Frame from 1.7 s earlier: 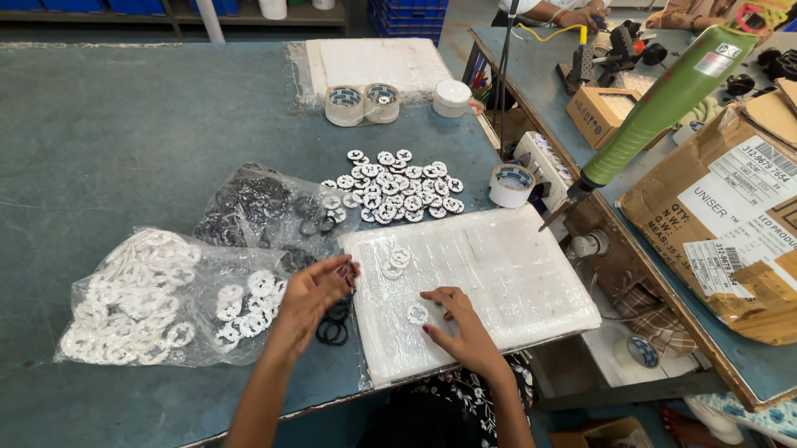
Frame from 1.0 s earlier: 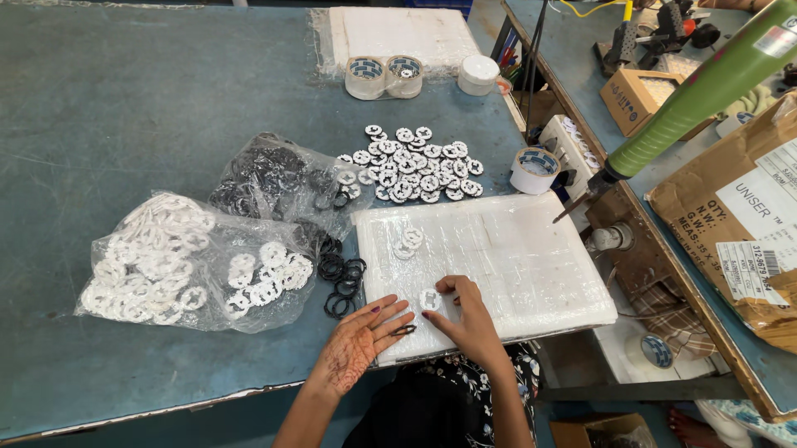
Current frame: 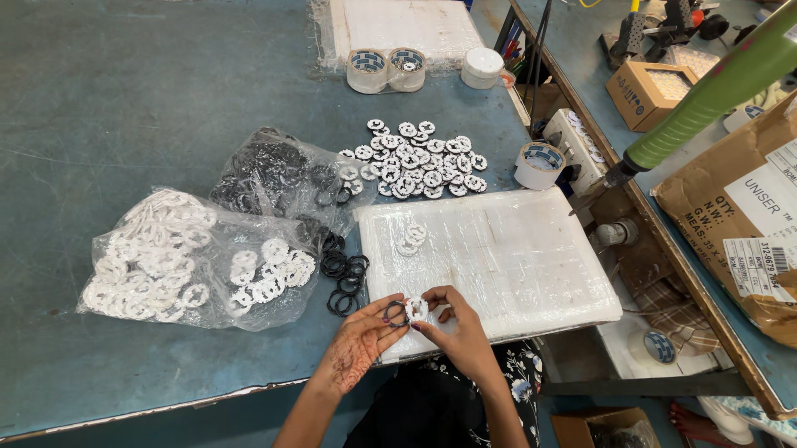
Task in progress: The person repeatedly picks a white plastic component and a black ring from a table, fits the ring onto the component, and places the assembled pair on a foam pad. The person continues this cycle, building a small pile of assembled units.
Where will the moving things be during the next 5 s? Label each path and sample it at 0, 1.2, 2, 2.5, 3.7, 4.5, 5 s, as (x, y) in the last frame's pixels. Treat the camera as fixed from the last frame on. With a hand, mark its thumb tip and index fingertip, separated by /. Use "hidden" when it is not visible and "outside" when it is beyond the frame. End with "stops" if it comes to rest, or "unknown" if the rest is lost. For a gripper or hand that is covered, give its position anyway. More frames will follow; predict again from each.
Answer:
white slotted plastic disc: (417, 309) (402, 327) (399, 327) (406, 329) (402, 315) (431, 195) hidden
black plastic ring: (396, 314) (401, 327) (400, 328) (406, 326) (402, 312) (431, 195) hidden
bunch of black rings: (350, 279) (350, 279) (350, 279) (350, 279) (350, 279) (350, 279) (333, 272)
left hand: (385, 317)/(401, 299) (385, 316)/(405, 313) (395, 330)/(408, 313) (406, 333)/(401, 298) (405, 302)/(398, 296) (396, 317)/(399, 307) (371, 326)/(373, 323)
right hand: (412, 327)/(425, 299) (407, 345)/(405, 313) (406, 345)/(404, 313) (413, 327)/(413, 317) (415, 322)/(420, 316) (421, 182)/(422, 174) (316, 308)/(305, 271)

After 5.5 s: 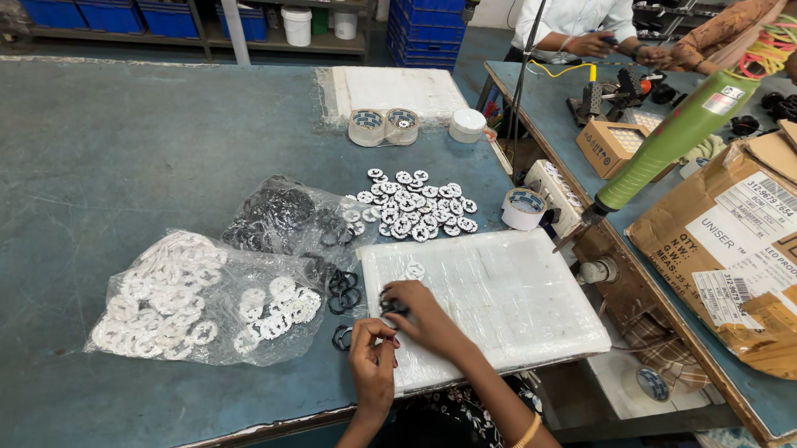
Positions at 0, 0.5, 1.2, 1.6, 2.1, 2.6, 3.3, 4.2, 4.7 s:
bunch of black rings: (394, 306) (421, 306) stops
black plastic ring: hidden (394, 331) (400, 313) (405, 326) (405, 332) (406, 341) (410, 349) (420, 360) (417, 352)
white slotted plastic disc: hidden (416, 262) (416, 262) (423, 259) (464, 314) (460, 315) (460, 315) (460, 315) (453, 327)
left hand: (390, 339)/(393, 337) (395, 333)/(397, 324) (392, 320)/(396, 308) (391, 326)/(403, 324) (393, 332)/(404, 331) (396, 335)/(411, 324) (396, 337)/(417, 328) (411, 350)/(423, 342) (398, 339)/(421, 333)
right hand: (390, 320)/(389, 301) (435, 303)/(423, 293) (408, 278)/(411, 272) (414, 255)/(417, 244) (456, 312)/(448, 301) (420, 363)/(414, 341) (459, 333)/(470, 303) (457, 336)/(446, 300) (448, 343)/(453, 315)

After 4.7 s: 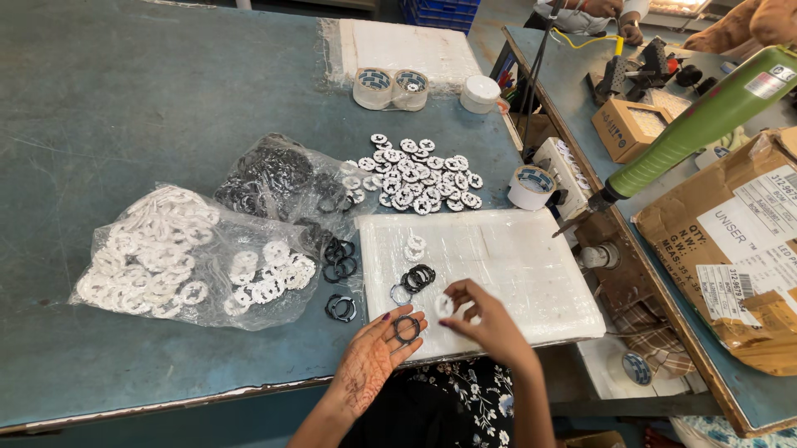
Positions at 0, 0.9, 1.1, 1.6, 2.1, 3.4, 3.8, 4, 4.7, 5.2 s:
black plastic ring: (406, 329) (411, 338) (414, 340) (411, 340) (415, 348) (444, 206) hidden hidden hidden hidden
white slotted plastic disc: (445, 306) (413, 337) (414, 339) (412, 341) (415, 346) (445, 204) hidden hidden hidden hidden
black plastic ring: (341, 307) (341, 307) (341, 307) (341, 307) (341, 307) (341, 307) (345, 305) (343, 301) (376, 306) (382, 305)
left hand: (388, 315)/(411, 310) (396, 328)/(417, 319) (409, 340)/(417, 320) (408, 339)/(413, 323) (411, 345)/(406, 341) (355, 314)/(340, 293) (356, 317)/(341, 295) (356, 310)/(339, 292) (358, 306)/(380, 301) (366, 305)/(385, 301)
right hand: (438, 322)/(445, 294) (410, 354)/(418, 327) (412, 358)/(420, 334) (420, 342)/(414, 335) (426, 349)/(426, 345) (440, 195)/(442, 183) (427, 274)/(425, 263) (427, 292)/(425, 276) (419, 249)/(423, 237) (415, 246)/(422, 235)

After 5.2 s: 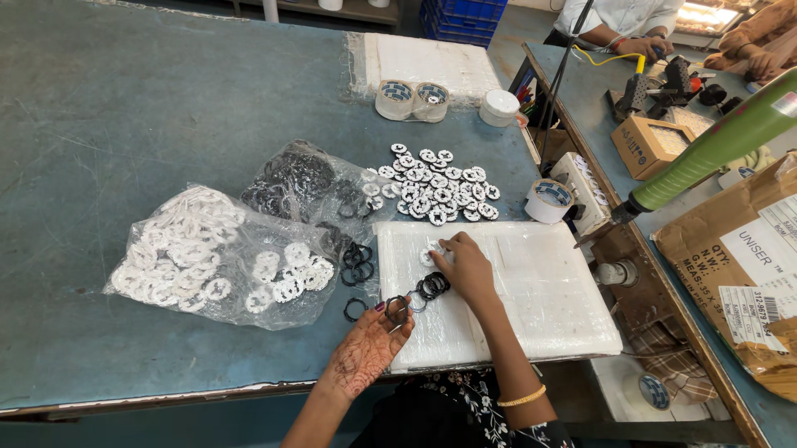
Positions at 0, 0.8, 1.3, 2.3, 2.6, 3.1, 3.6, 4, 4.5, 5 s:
black plastic ring: (397, 310) (384, 314) (394, 325) (420, 337) (431, 348) (434, 355) (430, 321) (433, 306) (415, 351) (417, 353)
white slotted plastic disc: (437, 248) (454, 248) (432, 291) (436, 338) (434, 348) (434, 355) (430, 321) (433, 306) (417, 350) (421, 355)
left hand: (383, 308)/(401, 305) (369, 310)/(392, 307) (374, 320)/(400, 311) (418, 354)/(416, 316) (422, 367)/(425, 329) (425, 371)/(428, 335) (420, 327)/(425, 309) (414, 314)/(431, 302) (400, 347)/(422, 331) (404, 354)/(423, 340)
right hand: (432, 253)/(439, 243) (454, 261)/(457, 239) (436, 308)/(439, 282) (436, 358)/(437, 324) (438, 368)/(436, 330) (435, 375)/(436, 337) (431, 333)/(438, 308) (406, 315)/(405, 287) (422, 369)/(422, 333) (423, 376)/(420, 335)

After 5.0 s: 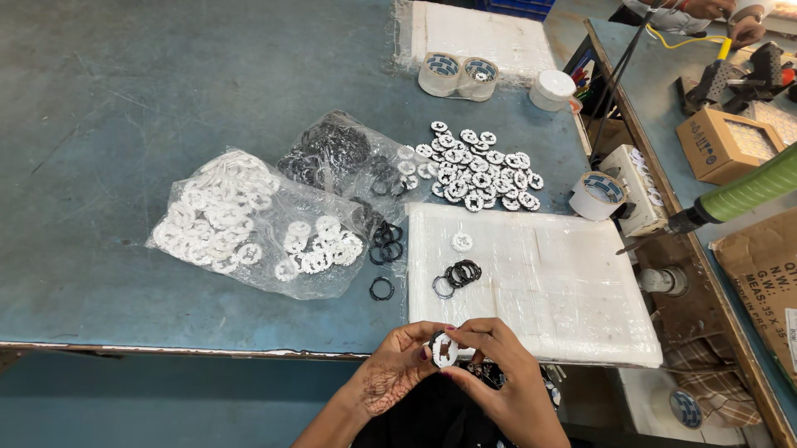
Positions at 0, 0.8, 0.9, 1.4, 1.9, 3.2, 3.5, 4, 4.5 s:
black plastic ring: (441, 348) (446, 362) (447, 362) (438, 339) (447, 349) (474, 214) hidden hidden hidden
white slotted plastic disc: (445, 351) (446, 364) (447, 362) (439, 341) (448, 346) (474, 212) hidden hidden hidden
black plastic ring: hidden hidden hidden hidden hidden hidden hidden (393, 285) (375, 308)
left hand: (427, 348)/(448, 333) (432, 355)/(444, 348) (433, 361)/(445, 349) (432, 344)/(437, 326) (441, 349)/(446, 340) (403, 317)/(402, 299) (399, 310)/(400, 295) (376, 289)/(387, 285) (380, 309)/(388, 291)
right hand: (445, 374)/(446, 331) (445, 386)/(447, 344) (444, 383)/(450, 345) (439, 357)/(450, 333) (455, 353)/(455, 342) (469, 203)/(473, 204) (428, 216)/(435, 204) (392, 264)/(397, 259) (447, 247)/(442, 238)

